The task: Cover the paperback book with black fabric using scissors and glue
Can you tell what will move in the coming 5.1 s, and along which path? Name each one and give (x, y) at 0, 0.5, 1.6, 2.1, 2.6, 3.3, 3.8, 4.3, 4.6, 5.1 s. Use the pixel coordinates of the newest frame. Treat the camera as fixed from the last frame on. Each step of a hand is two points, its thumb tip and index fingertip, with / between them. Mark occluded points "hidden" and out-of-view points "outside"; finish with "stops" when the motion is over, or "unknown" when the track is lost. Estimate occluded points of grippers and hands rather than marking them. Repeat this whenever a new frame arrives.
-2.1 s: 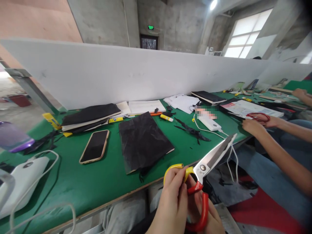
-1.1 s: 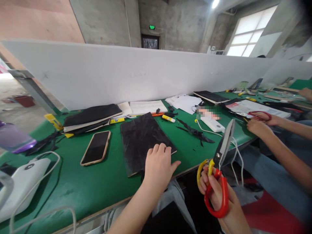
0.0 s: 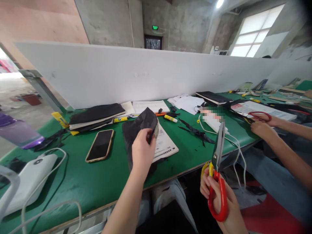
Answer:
red and yellow handled scissors: (215, 164) (211, 164) (179, 135) (180, 135) (182, 138) (180, 139) (171, 141) (173, 139) (178, 138) (195, 137)
paperback book covered in black fabric: (150, 140) (148, 139) (147, 141) (146, 139) (128, 141) (131, 146) (129, 146) (130, 145) (136, 143) (151, 139)
left hand: (153, 136)/(153, 132) (138, 136)/(135, 132) (144, 143)/(142, 139) (131, 144)/(127, 140) (96, 153)/(88, 148) (115, 172)/(116, 170) (133, 165)/(130, 160) (135, 164)/(133, 165) (142, 160)/(141, 159) (150, 160)/(147, 158)
right hand: (206, 176)/(204, 172) (205, 174)/(201, 174) (167, 137)/(172, 138) (168, 135)/(174, 138) (171, 137)/(178, 140) (179, 144)/(182, 146) (173, 147)/(176, 144) (174, 146)/(178, 146) (179, 145)/(183, 145) (194, 143)/(197, 145)

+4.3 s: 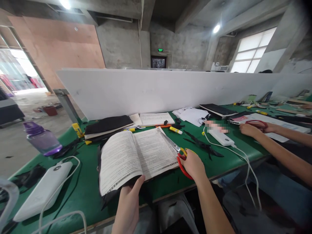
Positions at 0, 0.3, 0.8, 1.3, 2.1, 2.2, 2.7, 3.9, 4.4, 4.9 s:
red and yellow handled scissors: (179, 151) (184, 150) (201, 149) (202, 153) (188, 160) (188, 162) (206, 159) hidden (202, 167) (199, 176)
paperback book covered in black fabric: (138, 155) (144, 153) (158, 150) (156, 150) stops
left hand: (145, 173)/(143, 174) (151, 170)/(149, 169) (158, 170)/(154, 168) (127, 164)/(124, 157) (105, 182)/(102, 173) (100, 183)/(91, 173) (143, 209)/(146, 185) (136, 201)/(143, 182) (148, 204)/(157, 192) (145, 203)/(151, 198)
right hand: (180, 157)/(184, 158) (185, 156)/(189, 156) (200, 155)/(203, 158) (199, 160)/(201, 162) (185, 168)/(192, 169) (186, 171)/(193, 168) (197, 172)/(207, 166) unknown

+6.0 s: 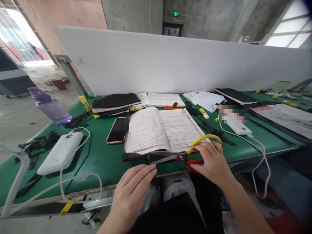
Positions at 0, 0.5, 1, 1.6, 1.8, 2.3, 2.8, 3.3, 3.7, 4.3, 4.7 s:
red and yellow handled scissors: (184, 157) (172, 154) (168, 154) (167, 155) (167, 156) (168, 156) (168, 155) (173, 153) (195, 144) (206, 145) (209, 148)
long black fabric scrap: hidden hidden hidden hidden hidden hidden hidden (157, 179) (132, 179) (97, 146) (97, 146)
left hand: (148, 181)/(158, 171) (150, 180)/(160, 173) (152, 182)/(162, 174) (153, 183)/(163, 177) (152, 184)/(164, 177) (151, 185)/(163, 178) (150, 185)/(162, 178) (147, 193)/(161, 185) (116, 175)/(133, 163) (162, 160)/(154, 158) (153, 155)/(156, 153)
right hand: (193, 158)/(193, 149) (182, 156)/(180, 147) (178, 157)/(174, 146) (177, 158)/(174, 146) (177, 158)/(174, 146) (177, 156)/(174, 147) (179, 155)/(175, 147) (182, 154)/(181, 146) (196, 150)/(202, 141) (204, 154)/(214, 147) (209, 157)/(218, 150)

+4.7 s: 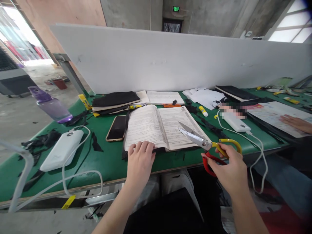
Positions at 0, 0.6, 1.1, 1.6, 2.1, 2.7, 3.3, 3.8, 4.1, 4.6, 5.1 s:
red and yellow handled scissors: (207, 145) (204, 146) (206, 147) (206, 148) (204, 147) (189, 144) (184, 137) (178, 129) (173, 128) (166, 128) (165, 129)
left hand: (151, 152)/(154, 150) (150, 151)/(155, 152) (150, 161)/(149, 155) (161, 152)/(156, 147) (158, 148)/(157, 151) (162, 147)/(159, 149) (159, 146)/(160, 148) (155, 146)/(159, 147) (154, 147)/(158, 148) (153, 146)/(158, 150) (151, 147)/(156, 151)
right hand: (206, 154)/(215, 147) (204, 155)/(214, 146) (207, 155)/(216, 147) (207, 156)/(216, 148) (206, 155)/(214, 146) (200, 147)/(196, 137) (196, 137)/(190, 129) (192, 125)/(181, 121) (184, 125)/(176, 121) (177, 123)/(167, 121) (174, 124)/(165, 122)

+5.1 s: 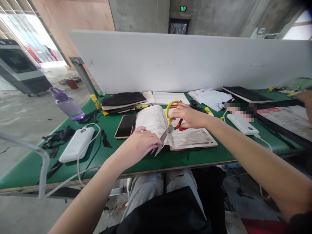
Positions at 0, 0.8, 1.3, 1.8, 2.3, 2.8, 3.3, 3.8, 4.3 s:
red and yellow handled scissors: (170, 129) (171, 132) (172, 133) (180, 128) (198, 129) (202, 131) (200, 134) (201, 137) (195, 140)
left hand: (158, 145)/(162, 149) (156, 145)/(159, 148) (156, 145)/(159, 148) (133, 135)/(137, 127) (126, 138)/(129, 131) (161, 150)/(161, 150) (158, 144)/(157, 147) (163, 148)/(164, 150) (162, 143)/(160, 146)
right hand: (180, 124)/(171, 122) (179, 129)/(172, 126) (180, 131)/(172, 128) (188, 127)/(182, 121) (205, 134)/(204, 124) (206, 138)/(210, 129) (207, 140)/(207, 130) (210, 142)/(209, 132) (202, 148)/(203, 136)

